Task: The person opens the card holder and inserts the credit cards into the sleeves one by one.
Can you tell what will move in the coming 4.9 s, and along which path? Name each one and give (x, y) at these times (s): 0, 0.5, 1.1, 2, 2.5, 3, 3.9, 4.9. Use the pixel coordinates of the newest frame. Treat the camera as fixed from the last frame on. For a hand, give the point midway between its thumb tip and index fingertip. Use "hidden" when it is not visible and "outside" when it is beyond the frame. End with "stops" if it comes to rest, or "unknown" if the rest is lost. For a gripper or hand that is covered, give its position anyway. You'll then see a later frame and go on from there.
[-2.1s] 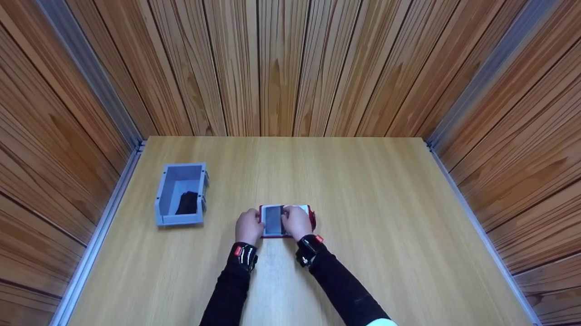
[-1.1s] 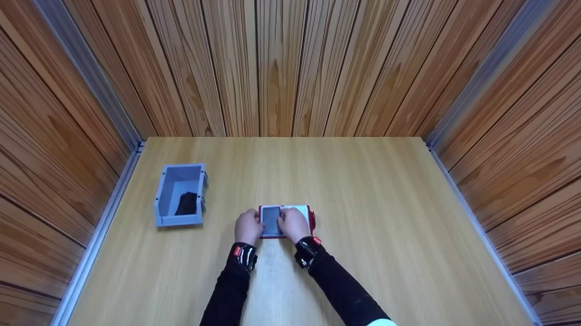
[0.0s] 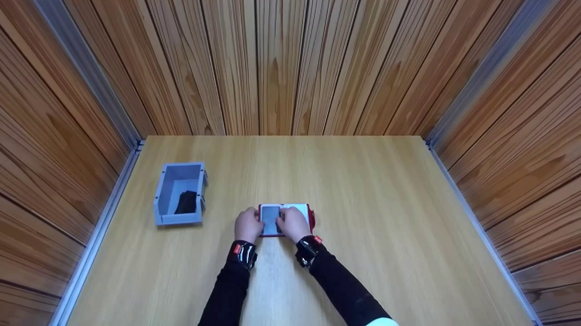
left hand: (265, 220) (265, 220) (265, 219) (265, 219) (265, 219) (265, 219) (264, 216) (251, 209)
right hand: (283, 219) (289, 211) (301, 209) (301, 212) (303, 212) (300, 206) (286, 217) (284, 220)

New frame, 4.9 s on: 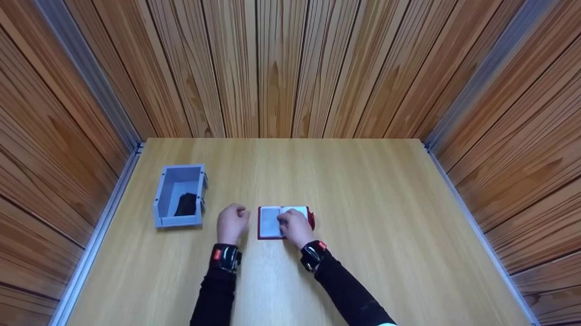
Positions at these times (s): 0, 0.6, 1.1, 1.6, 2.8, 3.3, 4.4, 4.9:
black credit card: hidden hidden hidden (187, 202) (188, 201) (187, 200) (181, 185) (191, 178)
left hand: (251, 211) (206, 195) (182, 194) (189, 203) (190, 208) (189, 205) (178, 182) (188, 175)

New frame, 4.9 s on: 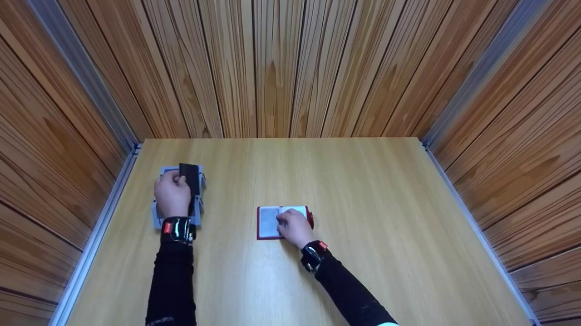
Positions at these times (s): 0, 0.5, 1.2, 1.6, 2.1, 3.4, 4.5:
black credit card: (189, 179) (213, 186) (251, 199) (267, 206) (274, 211) (292, 210) (290, 212)
left hand: (186, 176) (209, 184) (247, 196) (263, 202) (272, 207) (264, 220) (263, 225)
right hand: (282, 223) (284, 218) (284, 208) (285, 203) (286, 204) (304, 204) (302, 207)

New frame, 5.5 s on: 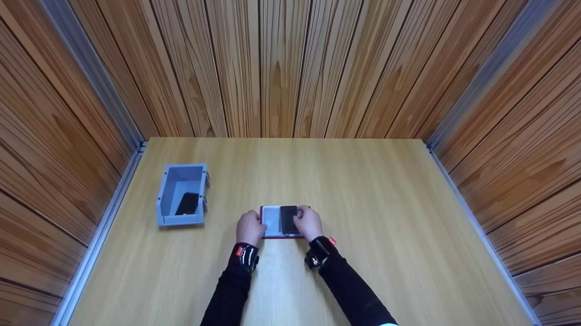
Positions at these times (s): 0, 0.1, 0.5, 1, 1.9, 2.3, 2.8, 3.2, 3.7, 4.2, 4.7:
black credit card: (289, 220) (288, 220) (285, 220) (282, 222) (275, 221) stops
right hand: (300, 214) (300, 214) (297, 215) (294, 215) (288, 218) (287, 221) (287, 220) (293, 213) (310, 206) (316, 214) (316, 217)

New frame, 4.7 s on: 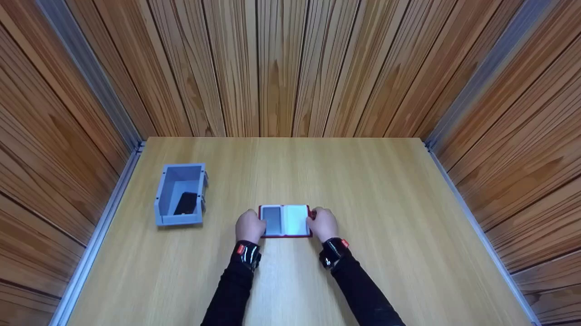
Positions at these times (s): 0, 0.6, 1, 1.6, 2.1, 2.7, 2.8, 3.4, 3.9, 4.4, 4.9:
red card holder with clear sleeves: (285, 221) (285, 221) (284, 221) (287, 220) (295, 220) stops
left hand: (265, 223) (266, 223) (265, 224) (269, 215) (286, 210) (304, 213) (306, 213) (307, 220) (305, 221) (298, 216) (294, 219)

